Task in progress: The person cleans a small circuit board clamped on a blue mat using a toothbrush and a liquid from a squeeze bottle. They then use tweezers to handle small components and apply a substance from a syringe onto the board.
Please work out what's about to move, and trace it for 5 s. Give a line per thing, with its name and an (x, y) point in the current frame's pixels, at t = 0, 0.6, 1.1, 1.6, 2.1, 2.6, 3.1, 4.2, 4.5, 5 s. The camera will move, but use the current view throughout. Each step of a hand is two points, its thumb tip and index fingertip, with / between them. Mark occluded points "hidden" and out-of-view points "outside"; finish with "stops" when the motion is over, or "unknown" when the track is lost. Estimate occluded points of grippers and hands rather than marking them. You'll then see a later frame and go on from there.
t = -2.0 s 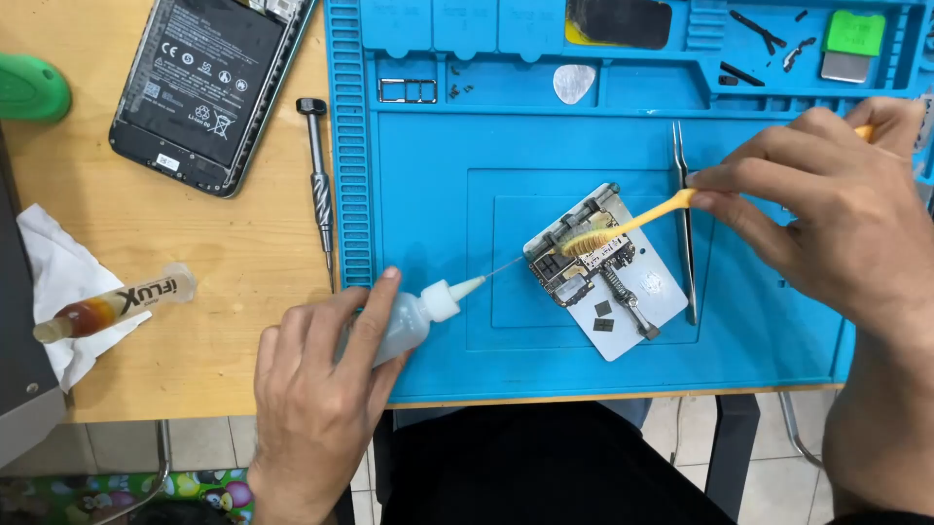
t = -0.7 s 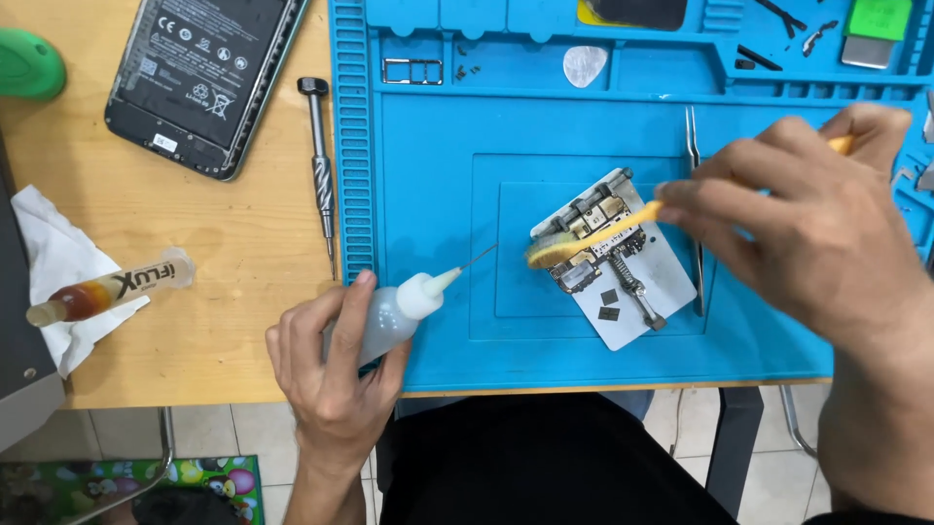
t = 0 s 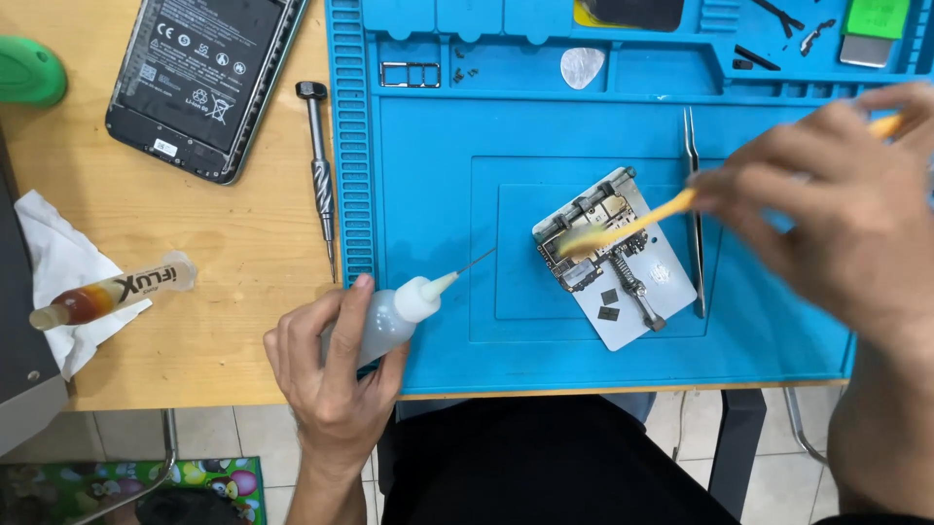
yellow toothbrush: (715, 190) (690, 203) (707, 190) (701, 185) (698, 283) (643, 319) (640, 328) (639, 303) (761, 333) (692, 377)
squeeze bottle with needle tip: (382, 322) (384, 321) (383, 323) (383, 318) (382, 320) (383, 322) (379, 322) (378, 319) (378, 339) (497, 353)
left hand: (398, 308)/(363, 282) (401, 308)/(364, 280) (396, 306)/(369, 279) (398, 303)/(366, 278) (399, 305)/(366, 277) (403, 305)/(369, 279) (401, 305)/(362, 281) (403, 302)/(364, 278) (412, 338)/(350, 296) (502, 353)/(510, 326)
right hand: (697, 194)/(704, 185) (666, 209)/(673, 200) (683, 181)/(703, 182) (697, 204)/(693, 180) (695, 316)/(701, 280) (636, 358)/(653, 344) (635, 365)/(659, 361) (633, 331)/(643, 324) (753, 359)/(769, 329) (693, 413)/(699, 368)

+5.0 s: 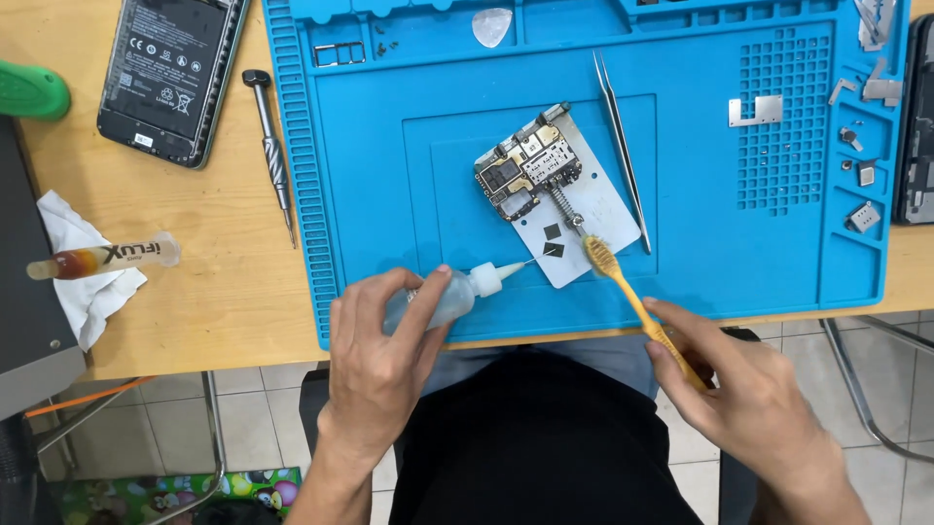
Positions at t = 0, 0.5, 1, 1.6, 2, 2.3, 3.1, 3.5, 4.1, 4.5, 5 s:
yellow toothbrush: (648, 319) (639, 307) (646, 311) (654, 315) (638, 315) (697, 318) (713, 336) (634, 312) (630, 311) (621, 315) (598, 293)
squeeze bottle with needle tip: (438, 299) (436, 302) (438, 289) (277, 304) (217, 305) stops
metal tweezers: (622, 153) (622, 153) (622, 153) (622, 153) (622, 153) (622, 153) (415, 257) (423, 284) (448, 284) (456, 291) (458, 291)
left hand: (450, 304)/(444, 271) (446, 304)/(441, 275) (449, 288)/(445, 258) (317, 300)/(243, 286) (249, 324)/(146, 332) (519, 280)/(543, 277) (481, 254)/(463, 238) (482, 274)/(461, 263) (505, 276)/(485, 264) (511, 282)/(494, 266) (512, 280)/(495, 266)
right hand: (653, 356)/(653, 309) (650, 350)/(646, 294) (659, 348)/(654, 301) (665, 355)/(663, 304) (647, 353)/(641, 301) (698, 353)/(707, 302) (709, 354)/(732, 311) (637, 335)/(640, 296) (635, 333)/(637, 298) (633, 348)/(624, 301) (615, 340)/(593, 283)

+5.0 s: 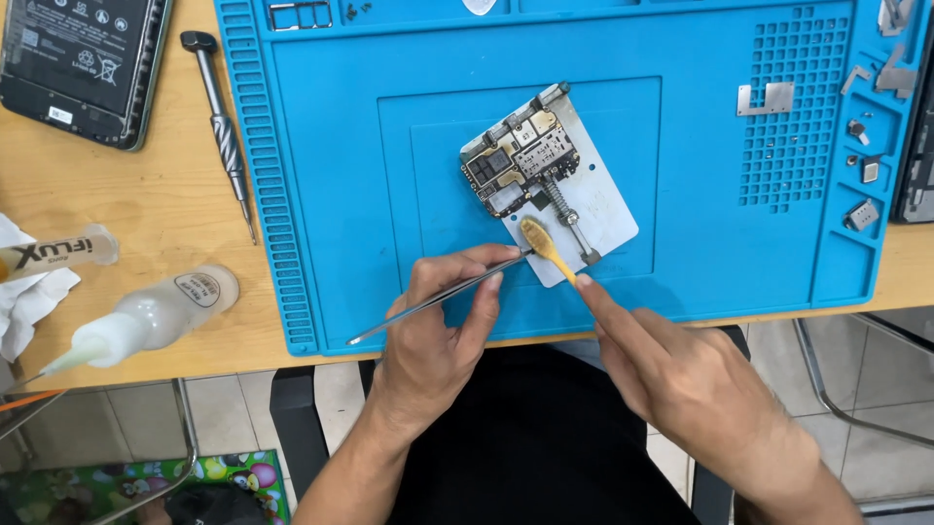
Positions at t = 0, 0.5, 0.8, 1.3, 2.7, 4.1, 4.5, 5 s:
yellow toothbrush: (590, 293) (603, 307) (608, 312) (586, 306) (630, 287) (610, 304) (622, 289) (619, 293)
metal tweezers: (441, 298) (447, 297) (446, 296) (439, 290) (442, 284) (411, 297) (462, 317) (513, 316)
left hand: (501, 284)/(483, 269) (501, 287)/(486, 269) (501, 286)/(486, 269) (497, 282)/(479, 269) (504, 277)/(484, 269) (475, 281)/(443, 282) (501, 283)/(489, 286) (530, 271)/(525, 277)
right hand: (605, 341)/(585, 283) (619, 362)/(605, 298) (622, 365)/(608, 305) (598, 353)/(586, 291) (675, 321)/(614, 273) (633, 360)/(606, 297) (639, 338)/(616, 282) (637, 346)/(616, 287)

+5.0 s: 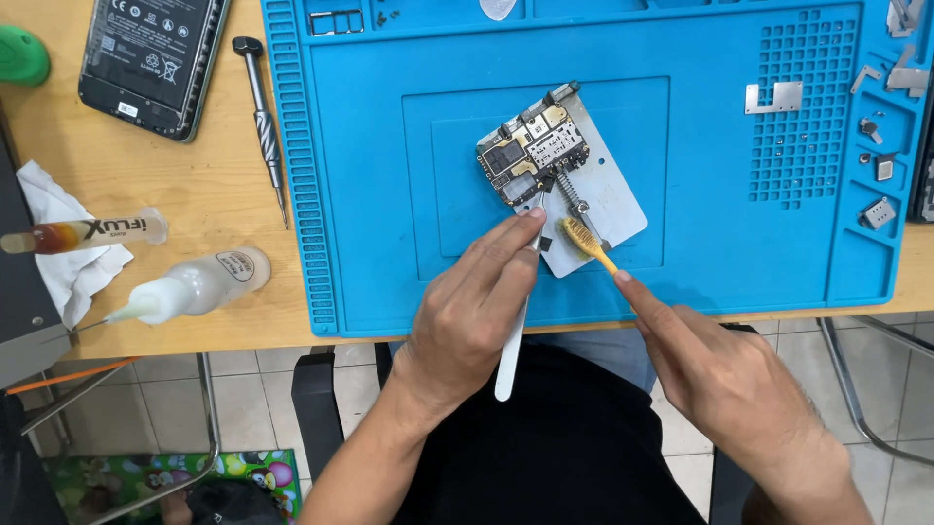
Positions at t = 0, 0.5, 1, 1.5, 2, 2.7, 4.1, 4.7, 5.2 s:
yellow toothbrush: (629, 284) (633, 292) (635, 290) (609, 271) (610, 265) (602, 271) (625, 288) (621, 269) (676, 282)
metal tweezers: (522, 298) (505, 317) (498, 315) (479, 321) (440, 305) (456, 305) (364, 234) stops
small black chip: (546, 184) (554, 197) (545, 214) (536, 215) (530, 211) (532, 223) hidden (549, 225) (546, 222)
left hand: (539, 255)/(535, 260) (533, 286)/(530, 279) (534, 274)/(528, 274) (513, 280)/(503, 286) (487, 274)/(472, 272) (505, 269)/(493, 268) (507, 275)/(541, 234) (523, 256)/(537, 238) (528, 274)/(539, 237)
right hand: (647, 338)/(625, 276) (650, 344)/(631, 283) (654, 345)/(634, 282) (623, 325)/(604, 265) (625, 321)/(601, 256) (616, 322)/(591, 261) (641, 338)/(619, 277) (655, 331)/(613, 265) (690, 340)/(679, 276)

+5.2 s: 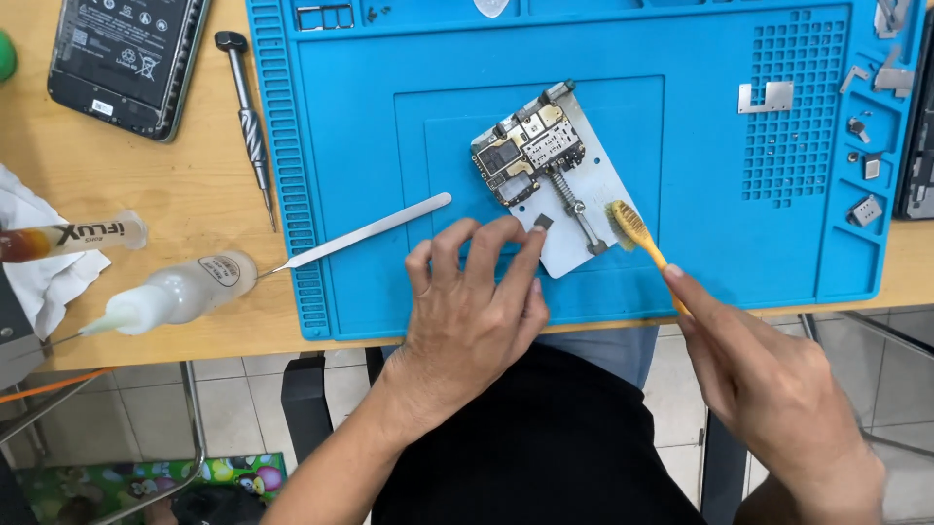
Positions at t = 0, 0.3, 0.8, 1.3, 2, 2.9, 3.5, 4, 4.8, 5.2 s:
yellow toothbrush: (673, 280) (655, 294) (656, 299) (655, 297) (639, 296) (603, 262) outside hidden hidden hidden
metal clamp holder with circuit board: (555, 179) (555, 179) (555, 179) (555, 179) (555, 179) (555, 179) (555, 179) (555, 179) (609, 185) (640, 180)
left hand: (526, 275)/(536, 237) (534, 269)/(542, 231) (533, 209)/(536, 230) (561, 215)/(521, 227) (538, 239)/(544, 236) (536, 239)/(542, 235) (471, 264)/(468, 271) (455, 270)/(454, 266) (460, 291)/(458, 290) (496, 336)/(497, 333)
right hand: (687, 338)/(676, 274) (672, 344)/(657, 289) (673, 351)/(662, 294) (671, 348)/(661, 294) (655, 349)/(640, 291) (626, 315)/(592, 250) outside (787, 160)/(828, 106) (669, 192)/(677, 186) (685, 286)/(690, 257)

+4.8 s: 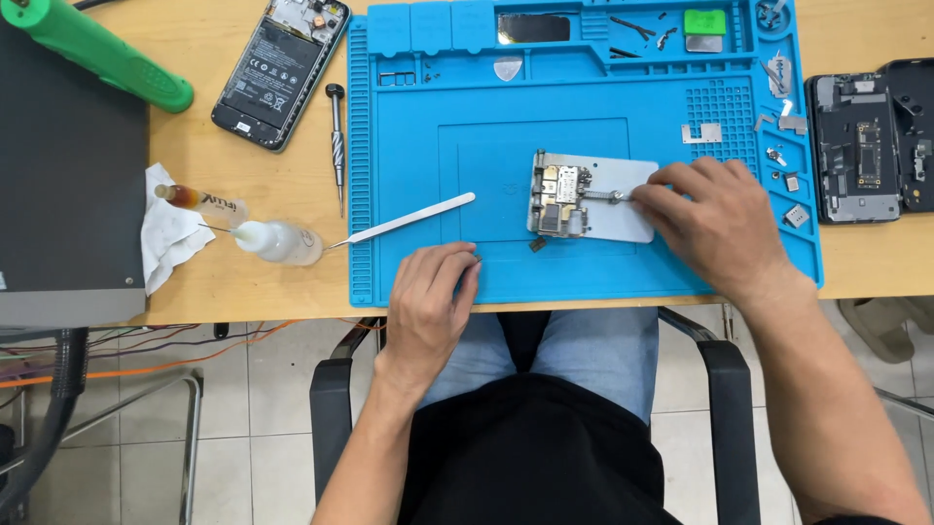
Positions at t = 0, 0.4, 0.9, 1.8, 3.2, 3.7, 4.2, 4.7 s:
metal clamp holder with circuit board: (591, 197) (613, 190) stops
small black chip: hidden hidden hidden (591, 329) (585, 267) (585, 257) hidden hidden
left hand: (477, 261)/(475, 260) (504, 288)/(504, 284) (586, 297)/(583, 293) (575, 333)/(584, 322) (579, 254)/(577, 252) (574, 239)/(579, 242) (510, 181)/(506, 181) (508, 176)/(507, 179)
right hand: (636, 200)/(641, 196) (650, 257)/(651, 233) (597, 322)/(594, 300) (601, 353)/(600, 332) (592, 283)/(590, 276) (588, 277)/(586, 276) (596, 278)/(590, 275) (631, 256)/(630, 254)

